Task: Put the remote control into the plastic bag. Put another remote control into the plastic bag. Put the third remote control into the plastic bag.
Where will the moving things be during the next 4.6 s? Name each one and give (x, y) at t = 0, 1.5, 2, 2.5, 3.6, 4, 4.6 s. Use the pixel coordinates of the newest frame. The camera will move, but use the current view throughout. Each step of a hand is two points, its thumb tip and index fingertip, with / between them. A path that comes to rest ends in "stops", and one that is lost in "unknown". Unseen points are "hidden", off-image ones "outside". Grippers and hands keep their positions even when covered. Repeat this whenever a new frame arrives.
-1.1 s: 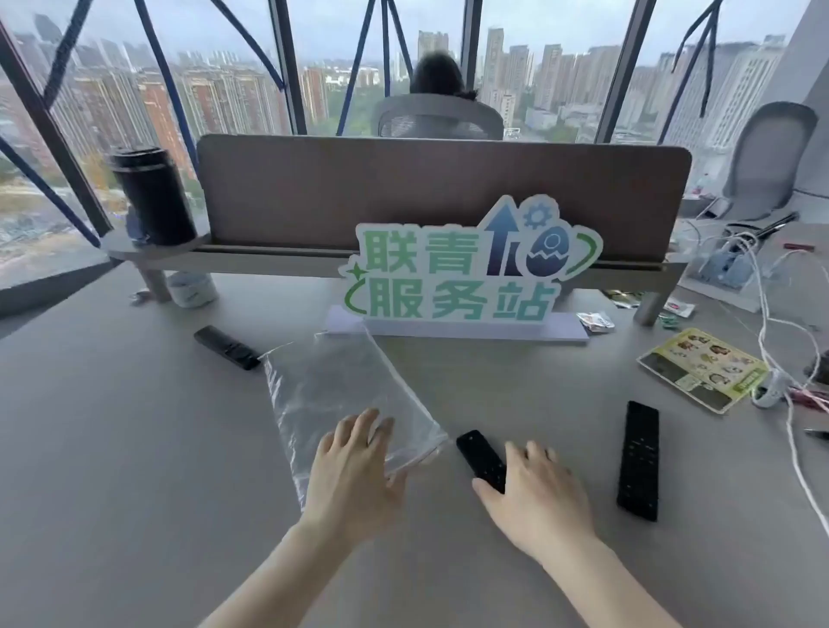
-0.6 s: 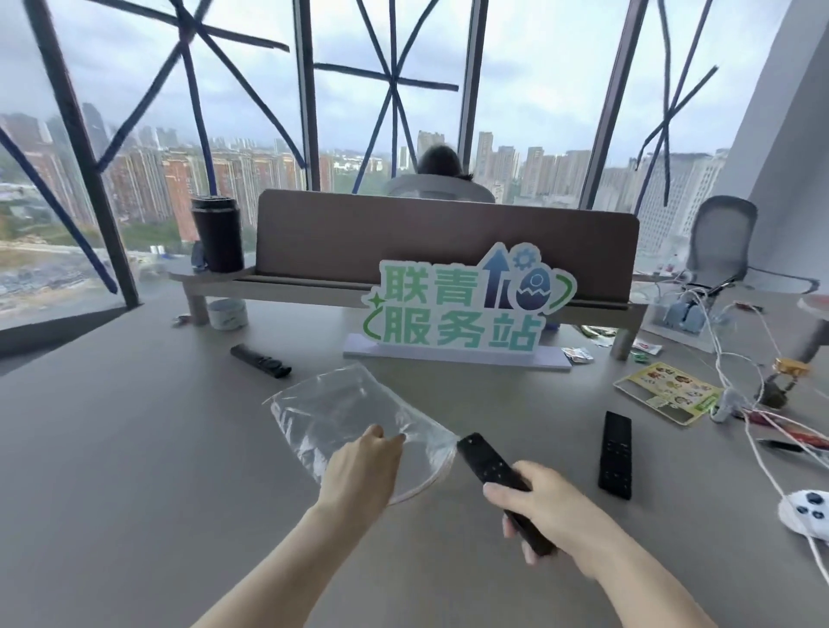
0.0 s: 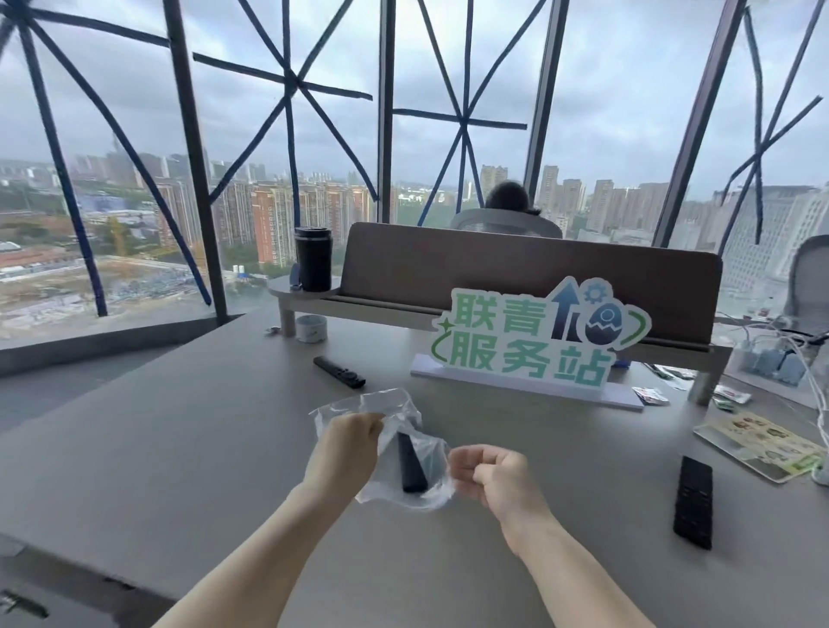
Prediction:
clear plastic zip bag: (386, 449) (311, 407) (391, 450) (465, 439) (615, 479) (601, 490) (662, 426)
black remote control: (339, 372) (409, 365) (433, 436) hidden hidden hidden hidden
black remote control: (694, 501) (694, 501) (694, 501) (692, 497) (636, 507) (636, 507) hidden
left hand: (367, 426)/(374, 445) (325, 351)/(328, 370) (437, 369)/(428, 398) (507, 364)/(508, 385) (653, 425)/(650, 451) (653, 478)/(645, 483) (594, 328)/(593, 318)
right hand: (480, 482)/(450, 464) (418, 386)/(415, 392) (437, 441)/(427, 452) (682, 479)/(708, 499) (712, 483)/(695, 476) (650, 486)/(655, 495) (756, 341)/(747, 330)

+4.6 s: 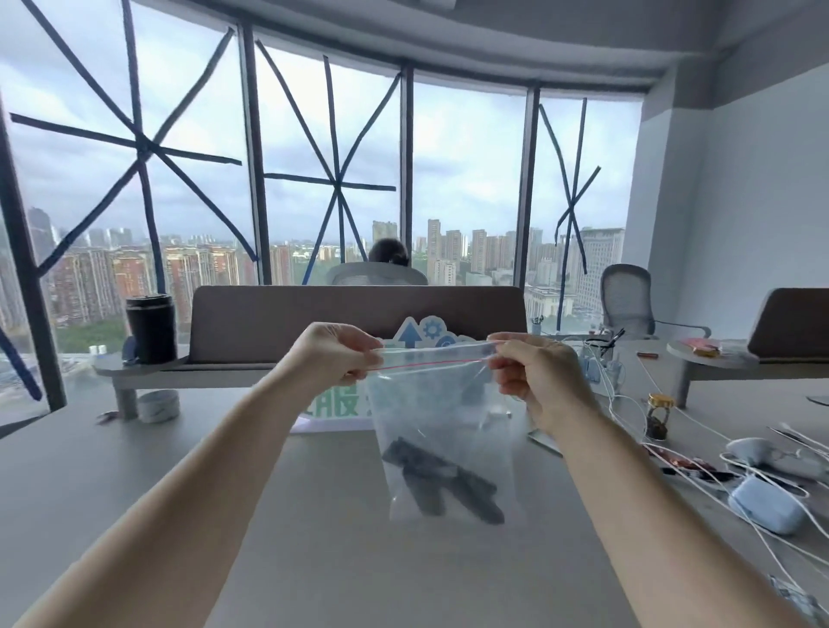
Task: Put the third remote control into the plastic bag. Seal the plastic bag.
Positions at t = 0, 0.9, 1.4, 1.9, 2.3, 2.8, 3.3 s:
clear plastic zip bag: (443, 434) (466, 481) (476, 473) (461, 474) (413, 452) (346, 457) (256, 464)
left hand: (383, 360)/(382, 352) (394, 379)/(397, 380) (436, 363)/(439, 362) (428, 358)/(431, 366) (362, 343)/(364, 351) (282, 339)/(284, 346) (180, 361)/(182, 363)
right hand: (496, 352)/(487, 344) (532, 356)/(546, 376) (439, 363)/(449, 371) (436, 355)/(441, 368) (459, 365)/(462, 377) (424, 364)/(431, 379) (313, 358)/(347, 377)

